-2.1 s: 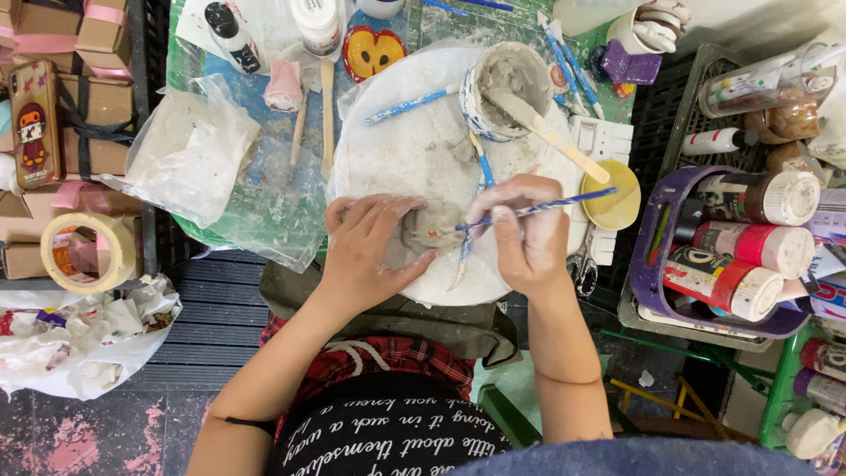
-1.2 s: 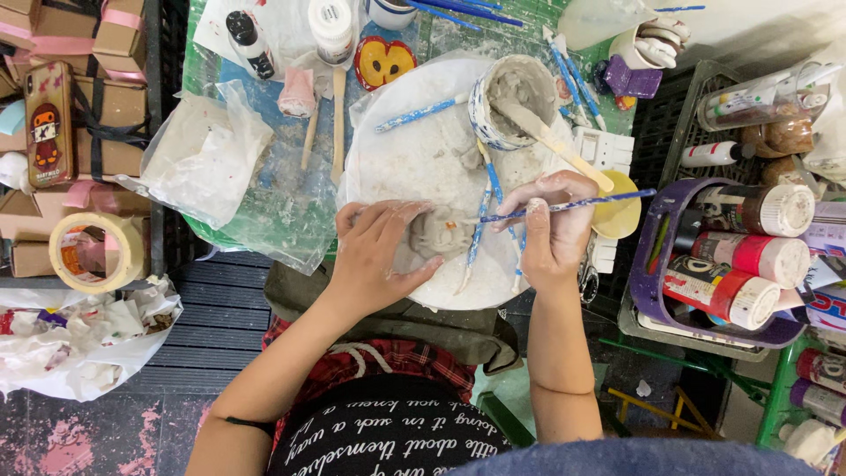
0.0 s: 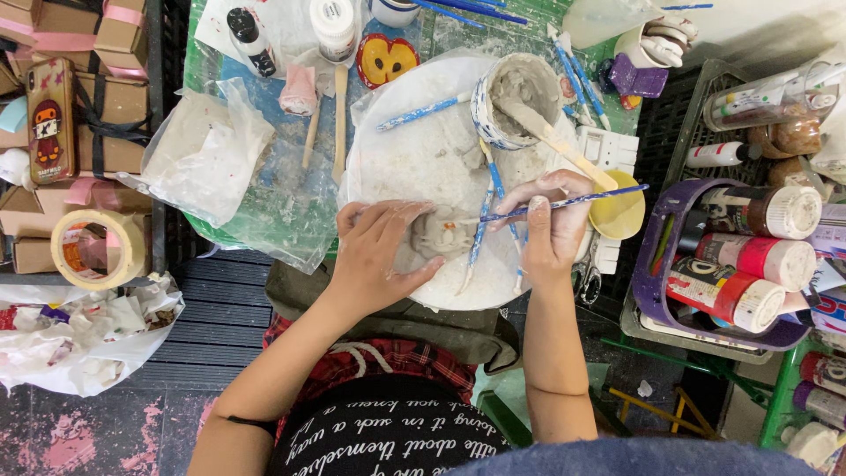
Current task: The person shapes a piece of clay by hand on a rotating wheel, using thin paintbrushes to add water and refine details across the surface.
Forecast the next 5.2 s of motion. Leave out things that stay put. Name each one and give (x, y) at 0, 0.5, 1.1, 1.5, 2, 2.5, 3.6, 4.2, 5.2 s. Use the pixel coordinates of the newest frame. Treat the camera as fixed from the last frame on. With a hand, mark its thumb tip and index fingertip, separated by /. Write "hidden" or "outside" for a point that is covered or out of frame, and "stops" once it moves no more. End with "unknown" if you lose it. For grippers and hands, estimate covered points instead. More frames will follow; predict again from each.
thin dark blue paintbrush: (550, 205) (545, 221) (546, 199) (540, 193) (560, 192) (547, 196) (523, 181) (494, 182) (509, 172)
left hand: (438, 259)/(425, 207) (437, 259)/(424, 207) (437, 259)/(424, 207) (438, 259)/(424, 206) (437, 261)/(420, 203) (437, 262)/(419, 204) (434, 266)/(408, 200) (435, 265)/(405, 197) (438, 273)/(386, 201)
right hand: (540, 198)/(550, 182) (524, 212)/(539, 202) (525, 193)/(542, 177) (522, 187)/(537, 172) (549, 181)/(558, 168) (535, 190)/(546, 176) (503, 179)/(513, 160) (478, 187)/(474, 165) (491, 169)/(494, 152)

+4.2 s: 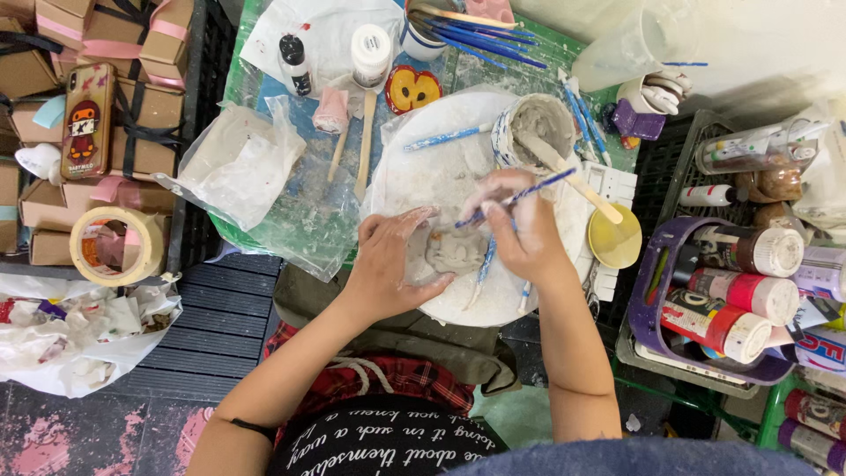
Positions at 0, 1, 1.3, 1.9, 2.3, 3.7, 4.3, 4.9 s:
thin dark blue paintbrush: (509, 202) (524, 193) (513, 193) (588, 261) (552, 296) (536, 320) (562, 306) (499, 319)
left hand: (448, 277)/(426, 211) (451, 285)/(411, 214) (450, 284)/(404, 214) (446, 285)/(411, 227) (440, 285)/(425, 228) (438, 288)/(422, 217) (438, 287)/(422, 220) (442, 289)/(444, 257)
right hand: (493, 206)/(492, 186) (507, 190)/(512, 175) (489, 194)/(494, 173) (595, 263)/(622, 264) (532, 286)/(552, 291) (518, 304)/(534, 308) (556, 290)/(566, 298) (493, 312)/(486, 305)

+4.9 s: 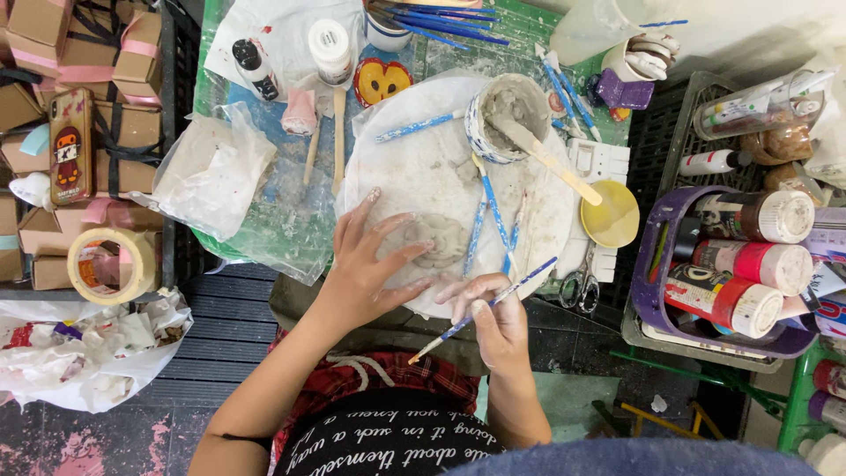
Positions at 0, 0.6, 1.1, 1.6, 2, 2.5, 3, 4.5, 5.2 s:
thin dark blue paintbrush: (485, 309) (547, 292) (511, 228) (517, 222) (521, 218) (531, 221) (527, 216) (543, 296) (494, 227)
left hand: (426, 283)/(424, 250) (429, 283)/(418, 240) (427, 282)/(411, 230) (427, 281)/(410, 227) (427, 282)/(411, 226) (428, 281)/(411, 227) (428, 280)/(412, 227) (422, 285)/(407, 232) (416, 273)/(407, 224)
right hand: (478, 303)/(471, 296) (544, 283)/(543, 275) (496, 228)/(500, 210) (502, 220)/(505, 203) (506, 218)/(510, 201) (518, 220)/(522, 206) (512, 218)/(516, 204) (534, 280)/(544, 262) (459, 260)/(474, 236)

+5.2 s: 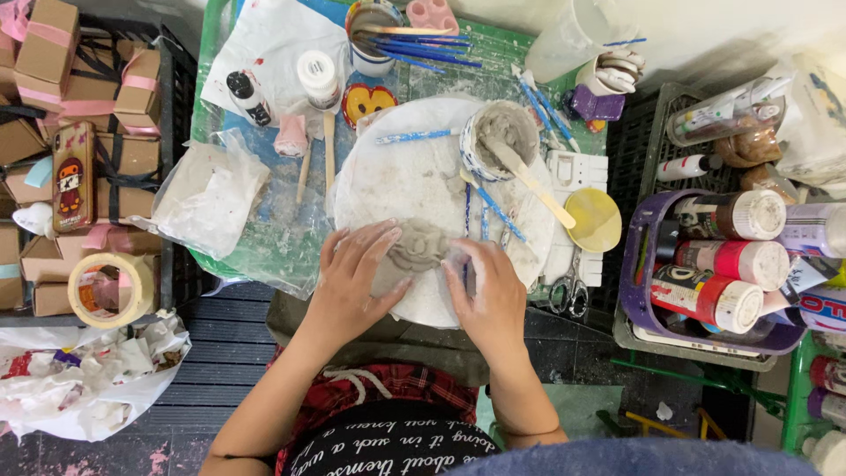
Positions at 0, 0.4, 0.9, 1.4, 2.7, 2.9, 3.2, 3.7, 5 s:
clay-covered flat wooden stick: (531, 182) (531, 182) (531, 182) (531, 182) (531, 182) (531, 182) (539, 172) (534, 158) (534, 158)
left hand: (405, 280)/(393, 232) (413, 276)/(401, 226) (415, 278)/(401, 228) (414, 278)/(400, 225) (419, 288)/(398, 229) (414, 284)/(395, 236) (381, 275)/(378, 274) (390, 267)/(385, 250) (449, 196)/(446, 187)
right hand: (445, 266)/(457, 242) (443, 268)/(457, 258) (457, 264)/(460, 254) (452, 266)/(456, 252) (497, 269)/(501, 263) (536, 239)/(560, 212) (550, 187)/(553, 173) (508, 251)/(519, 244) (463, 203)/(471, 201)

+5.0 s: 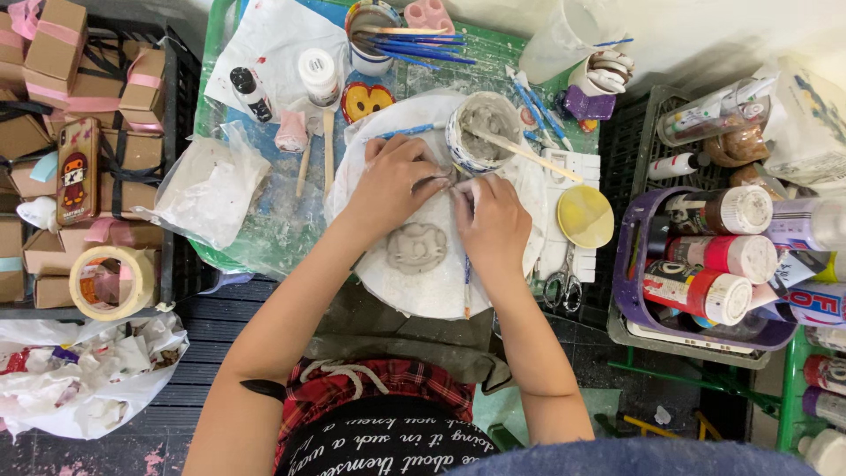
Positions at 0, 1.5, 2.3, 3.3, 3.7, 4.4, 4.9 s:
blue and white sculpting tool: (481, 226) (481, 226) (481, 226) (536, 281) (514, 260) (493, 293) (495, 291)
left hand: (442, 188)/(439, 179) (441, 175)/(443, 163) (437, 292)/(421, 288) (431, 276)/(423, 228) stops
right hand: (455, 194)/(463, 192) (455, 192)/(456, 184) (485, 269)/(500, 250) (487, 282)/(495, 274) (469, 266)/(478, 258) (448, 275)/(464, 269) (453, 271)/(465, 268)

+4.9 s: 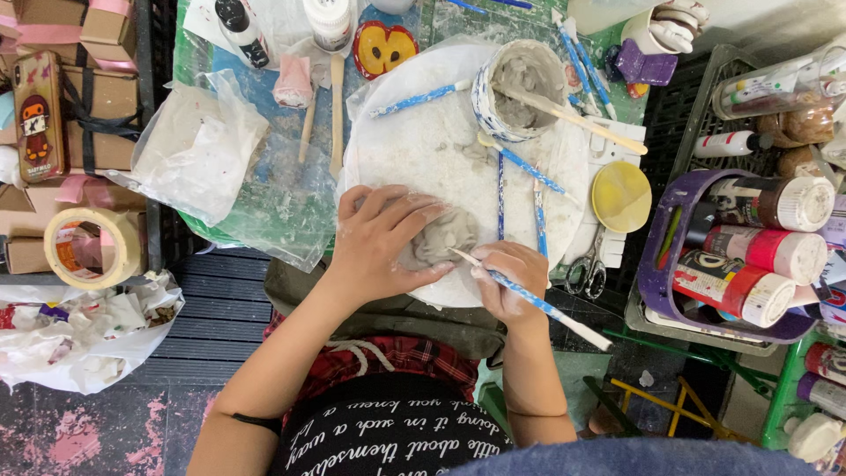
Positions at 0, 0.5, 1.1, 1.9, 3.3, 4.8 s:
blue and white sculpting tool: (527, 297) (539, 275) (536, 276) (546, 263) (525, 326) (518, 336)
left hand: (448, 264)/(439, 209) (448, 264)/(439, 208) (448, 263)/(439, 208) (449, 263)/(441, 210) (456, 283)/(437, 220) (457, 281)/(435, 219)
right hand: (474, 262)/(488, 260) (485, 254)/(493, 251) (479, 255)/(491, 253) (493, 251)/(498, 243) (487, 282)/(495, 281) (474, 283)/(486, 283)

